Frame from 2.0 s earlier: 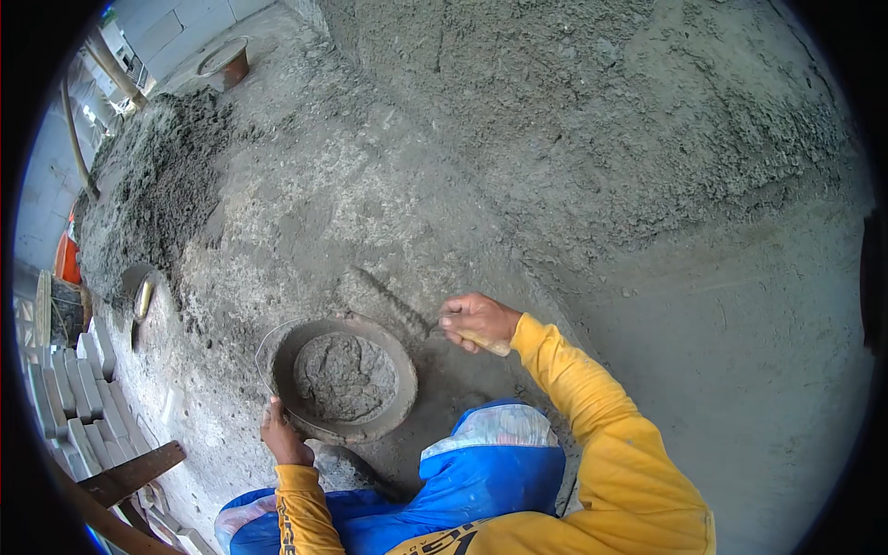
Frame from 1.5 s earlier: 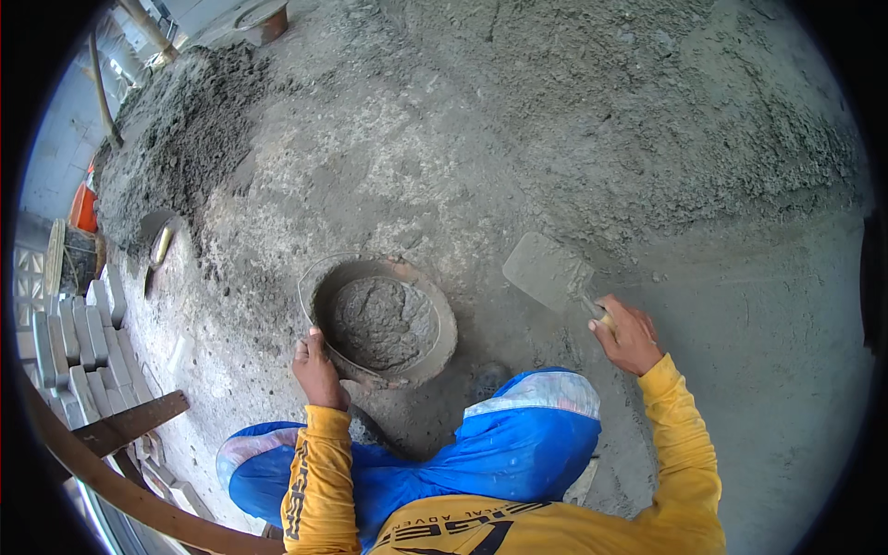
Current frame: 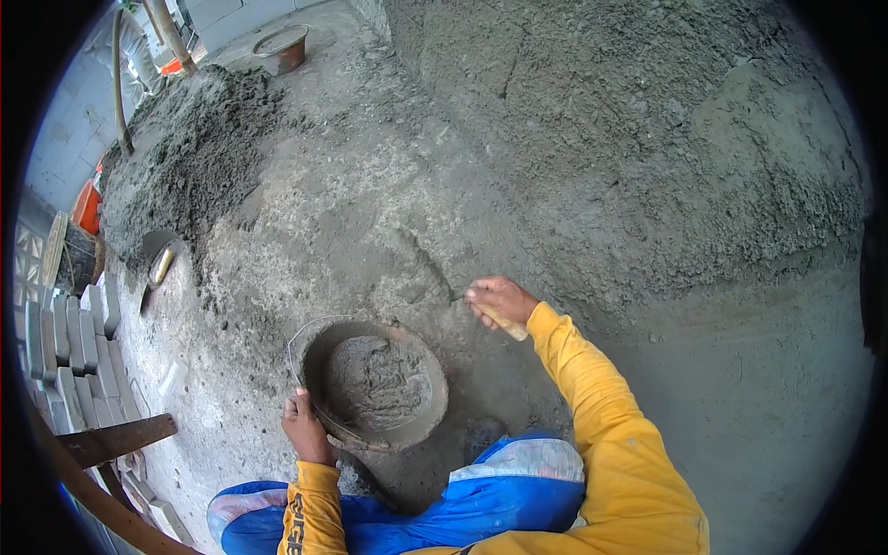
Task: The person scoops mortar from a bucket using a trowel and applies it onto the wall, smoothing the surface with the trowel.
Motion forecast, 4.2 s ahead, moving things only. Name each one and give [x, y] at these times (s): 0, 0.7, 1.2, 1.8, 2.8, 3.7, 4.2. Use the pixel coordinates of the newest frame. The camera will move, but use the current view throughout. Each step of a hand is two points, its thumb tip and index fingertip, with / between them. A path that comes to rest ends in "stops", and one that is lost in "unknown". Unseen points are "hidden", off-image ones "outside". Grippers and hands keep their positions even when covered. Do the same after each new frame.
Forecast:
square-bladed trowel with wooden handle: [454, 289] [433, 327] [402, 382] [358, 330] [412, 390] [362, 342] [554, 216]
left hand: [297, 388]/[309, 406] [319, 371]/[332, 392] [316, 373]/[327, 396] [288, 386]/[302, 399] [327, 368]/[335, 391] [300, 382]/[314, 397] [309, 379]/[319, 396]
right hand: [469, 293]/[473, 307] [475, 350]/[473, 340] [444, 400]/[447, 388] [397, 335]/[403, 335] [438, 397]/[439, 388] [402, 351]/[408, 338] [571, 240]/[573, 251]

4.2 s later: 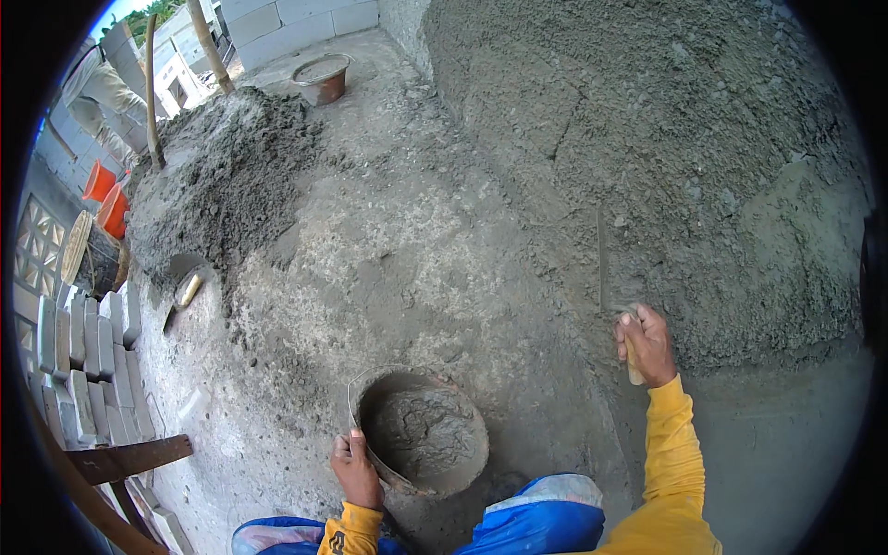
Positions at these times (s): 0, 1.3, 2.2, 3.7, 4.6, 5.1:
square-bladed trowel with wooden handle: [608, 291] [426, 434] [549, 390] [558, 297] [452, 384] [444, 450]
left hand: [354, 430]/[363, 446] [340, 432]/[352, 446] [371, 426]/[377, 445] [346, 433]/[358, 448] [361, 424]/[368, 444] [376, 422]/[384, 437]
right hand: [622, 317]/[622, 326] [465, 450]/[475, 434] [557, 413]/[565, 398] [550, 335]/[558, 325] [494, 410]/[492, 400] [476, 467]/[486, 455]

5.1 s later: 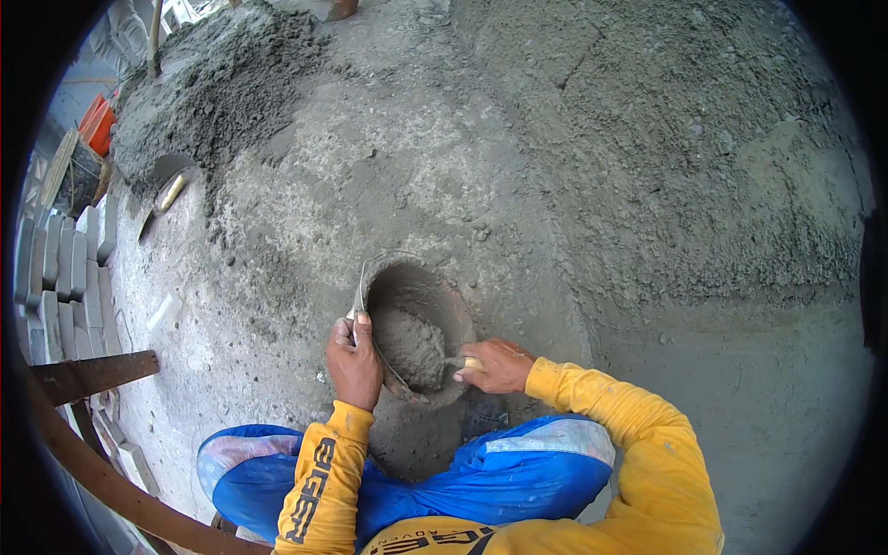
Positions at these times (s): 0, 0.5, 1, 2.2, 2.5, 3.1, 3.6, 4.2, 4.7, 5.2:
mortar bucket with wire handle: [415, 333] [394, 340] [408, 333] [417, 325] [408, 335] [402, 331] [410, 329] [409, 333] [411, 336] [403, 337]
square-bladed trowel with wooden handle: [427, 355] [430, 322] [684, 367] [450, 314] [429, 269] [557, 201] [527, 150] [520, 194] [534, 253] [460, 208]
left hand: [362, 313]/[367, 333] [316, 315]/[326, 331] [328, 317]/[340, 329] [347, 310]/[352, 338] [335, 317]/[343, 338] [330, 329]/[342, 340] [339, 329]/[350, 341] [334, 330]/[345, 345] [334, 336]/[347, 346] [352, 339]/[326, 336]
right hand: [461, 376]/[471, 366] [467, 347]/[480, 334] [679, 393]/[670, 400] [486, 346]/[500, 339] [468, 288]/[484, 276] [571, 219]/[568, 221] [519, 182]/[530, 175] [512, 236]/[521, 223] [509, 296]/[525, 284] [467, 247]/[475, 231]

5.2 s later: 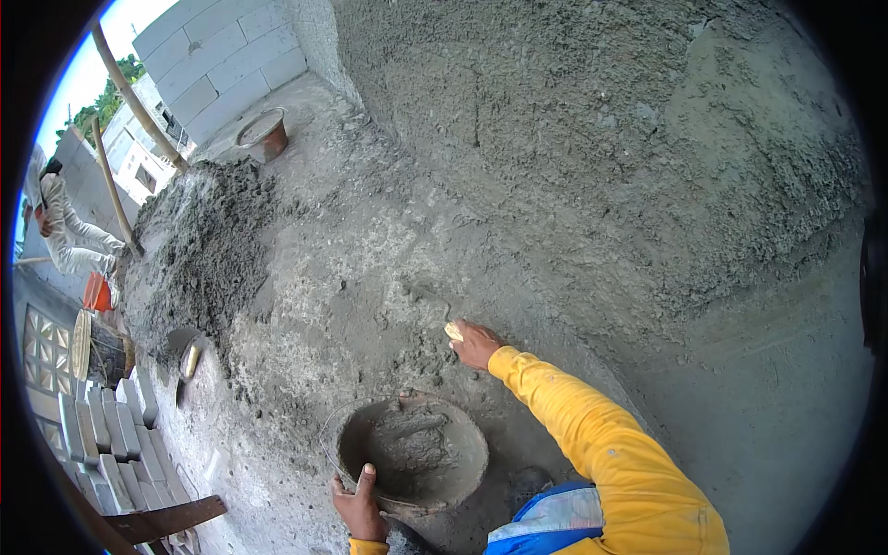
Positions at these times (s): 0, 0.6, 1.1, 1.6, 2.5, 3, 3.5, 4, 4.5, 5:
mortar bucket with wire handle: [413, 452] [421, 448] [422, 430] [407, 428] [404, 432] [416, 447] [410, 437] [382, 422] [368, 445] [376, 439]
square-bladed trowel with wooden handle: [437, 308] [503, 363] [463, 394] [470, 368] [564, 271] [553, 241] [471, 389] [426, 414] [368, 421] [627, 298]
left hand: [364, 468]/[347, 467] [372, 463]/[364, 452] [393, 451]/[370, 410] [389, 448]/[365, 398] [380, 451]/[356, 408] [405, 457]/[383, 413] [399, 454]/[373, 404] [364, 446]/[329, 402] [333, 462]/[308, 438] [347, 464]/[320, 434]
right hand: [457, 343]/[460, 323] [537, 400]/[540, 379] [504, 420]/[502, 410] [524, 404]/[521, 395] [572, 290]/[577, 297] [578, 297]/[590, 276] [519, 410]/[522, 401] [470, 437]/[479, 419] [412, 435]/[433, 420] [651, 321]/[655, 325]

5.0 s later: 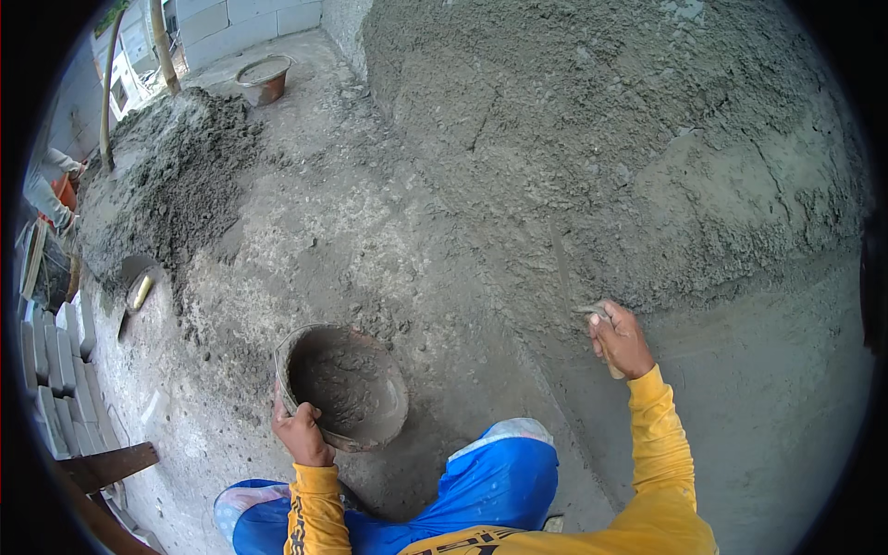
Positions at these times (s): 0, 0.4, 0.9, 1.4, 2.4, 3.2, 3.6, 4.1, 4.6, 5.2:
mortar bucket with wire handle: [341, 387] [392, 371] [362, 379] [325, 384] [405, 385] [337, 379] [363, 379] [390, 381] [382, 379] [392, 383]
square-bladed trowel with wooden handle: [576, 298] [436, 340] [385, 371] [443, 346] [433, 408] [421, 398] [701, 374] [594, 362] [672, 363] [645, 356]
left hand: [312, 408]/[287, 377] [363, 392]/[347, 348] [334, 401]/[306, 357] [292, 406]/[263, 379] [386, 402]/[373, 354] [305, 403]/[283, 369] [323, 396]/[306, 361] [345, 396]/[330, 362] [340, 393]/[319, 357] [355, 399]/[334, 356]
right hand: [591, 318]/[594, 323] [468, 370]/[469, 361] [428, 389]/[436, 376] [476, 349]/[477, 355] [460, 411]/[463, 397] [479, 413]/[481, 406] [698, 404]/[693, 412] [614, 398]/[623, 391] [677, 410]/[687, 402] [659, 398]/[668, 389]

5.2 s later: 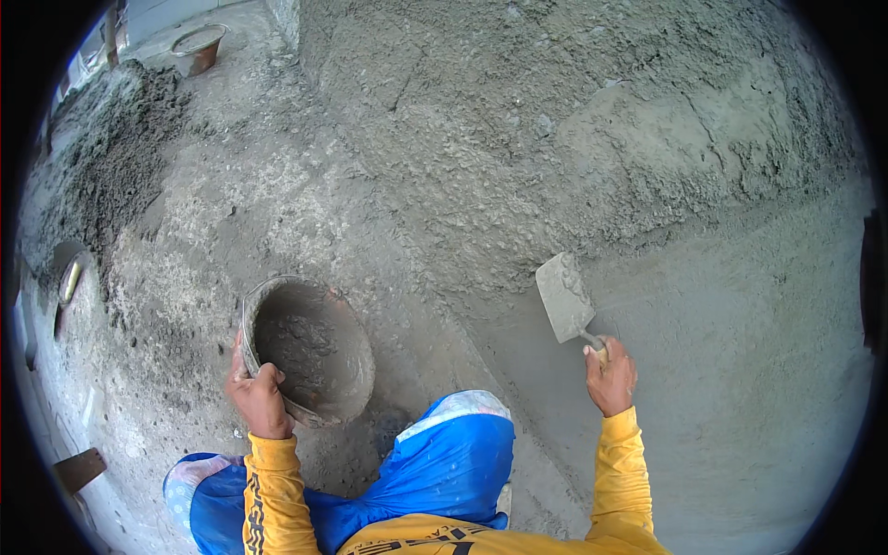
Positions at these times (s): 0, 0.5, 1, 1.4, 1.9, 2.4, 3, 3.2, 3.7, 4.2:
mortar bucket with wire handle: [307, 351] [311, 351] [307, 367] [310, 376] [298, 388] [211, 401] [149, 406] [135, 415] [143, 413] [134, 416]
square-bladed trowel with wooden handle: [570, 308] [408, 298] [468, 250] [453, 195] [432, 281] [446, 334] [423, 339] [336, 345] [306, 318] [274, 293]
left hand: [270, 371]/[246, 326] [274, 370]/[251, 325] [273, 387]/[251, 344] [281, 401]/[259, 353] [263, 420]/[240, 376] [142, 454]/[141, 459] [96, 454]/[92, 450] [98, 463]/[92, 462] [103, 467]/[98, 473] [110, 477]/[95, 465]
right hand: [590, 350]/[599, 341] [466, 282]/[465, 285] [477, 289]/[487, 280] [446, 240]/[459, 226] [431, 314]/[443, 303] [430, 358]/[441, 348] [404, 370]/[416, 363] [354, 373]/[360, 356] [320, 343]/[326, 328] [299, 309]/[303, 292]

